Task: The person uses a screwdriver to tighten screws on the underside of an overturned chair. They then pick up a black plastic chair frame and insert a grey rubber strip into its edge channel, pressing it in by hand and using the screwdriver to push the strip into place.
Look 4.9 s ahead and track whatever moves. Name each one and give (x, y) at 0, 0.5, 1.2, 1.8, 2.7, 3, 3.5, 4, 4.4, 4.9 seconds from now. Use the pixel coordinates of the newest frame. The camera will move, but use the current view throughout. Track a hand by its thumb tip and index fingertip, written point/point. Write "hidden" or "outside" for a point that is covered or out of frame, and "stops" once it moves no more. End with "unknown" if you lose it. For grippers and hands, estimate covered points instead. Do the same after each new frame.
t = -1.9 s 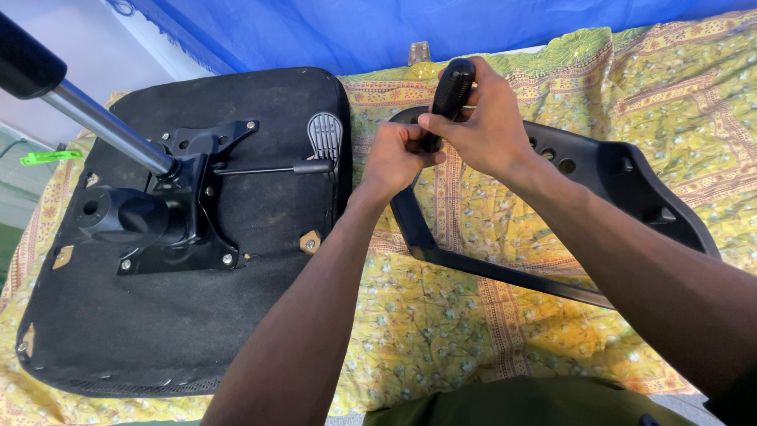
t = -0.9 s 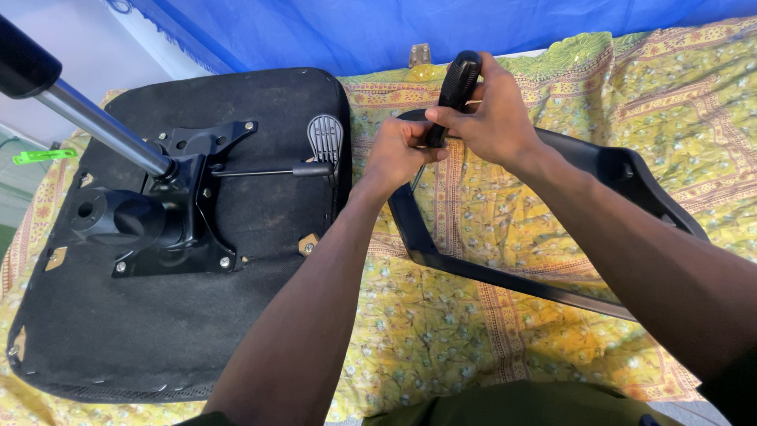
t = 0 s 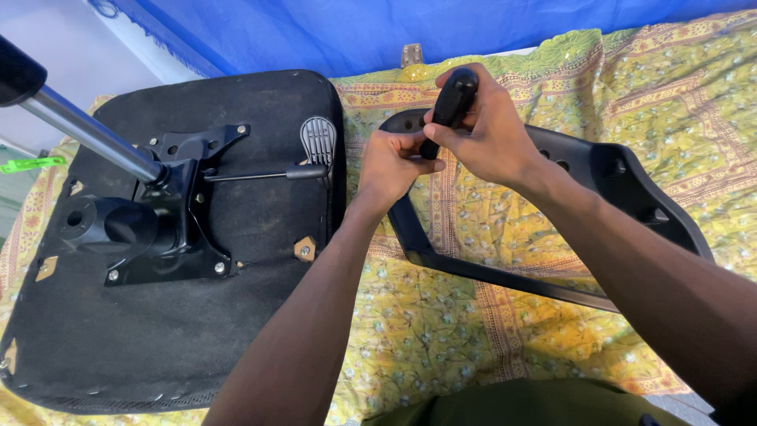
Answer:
black-handled screwdriver: (445, 116) (444, 117) (442, 123) (421, 127) (427, 134) (424, 140) (418, 139) (435, 132) (425, 136) (420, 140)
left hand: (438, 164)/(440, 145) (438, 165)/(439, 145) (442, 166)/(440, 142) (438, 161)/(426, 156) (439, 158)/(439, 153) (435, 167)/(439, 159) (433, 159)/(441, 152) (448, 156)/(441, 166) (439, 159)/(447, 145) (435, 168)/(443, 156)
right hand: (430, 130)/(444, 87) (429, 129)/(443, 86) (428, 145)/(433, 105) (421, 135)/(413, 90) (410, 148)/(416, 115) (406, 161)/(410, 128) (408, 163)/(413, 120) (434, 146)/(412, 107) (414, 155)/(417, 114) (416, 164)/(403, 123)

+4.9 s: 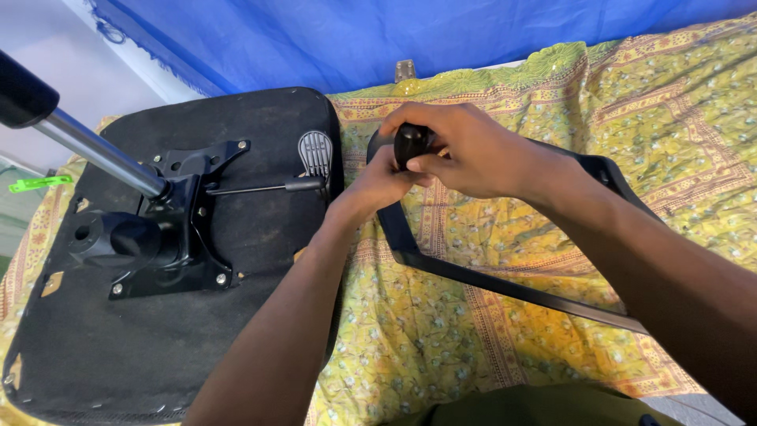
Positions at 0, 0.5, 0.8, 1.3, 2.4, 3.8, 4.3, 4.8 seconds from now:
black-handled screwdriver: (409, 147) (382, 159) (427, 147) (433, 157) (430, 149) (405, 156) (410, 156) (401, 149)
left hand: (425, 174)/(434, 163) (411, 172)/(412, 163) (412, 187)/(397, 162) (386, 179)/(369, 183) (384, 170)/(374, 180) (393, 190)/(361, 186) (427, 173)/(410, 137) (415, 172)/(414, 157)
right hand: (405, 169)/(391, 130) (372, 183)/(375, 145) (413, 155)/(443, 136) (422, 169)/(438, 153) (426, 160)/(429, 140) (394, 169)/(414, 144) (400, 171)/(384, 127) (385, 161)/(424, 136)

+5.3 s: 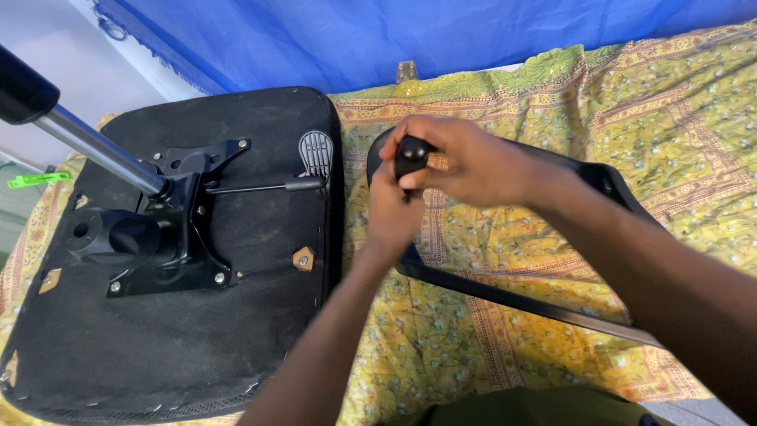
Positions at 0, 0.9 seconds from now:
left hand: (422, 177)/(423, 159) (420, 178)/(407, 147)

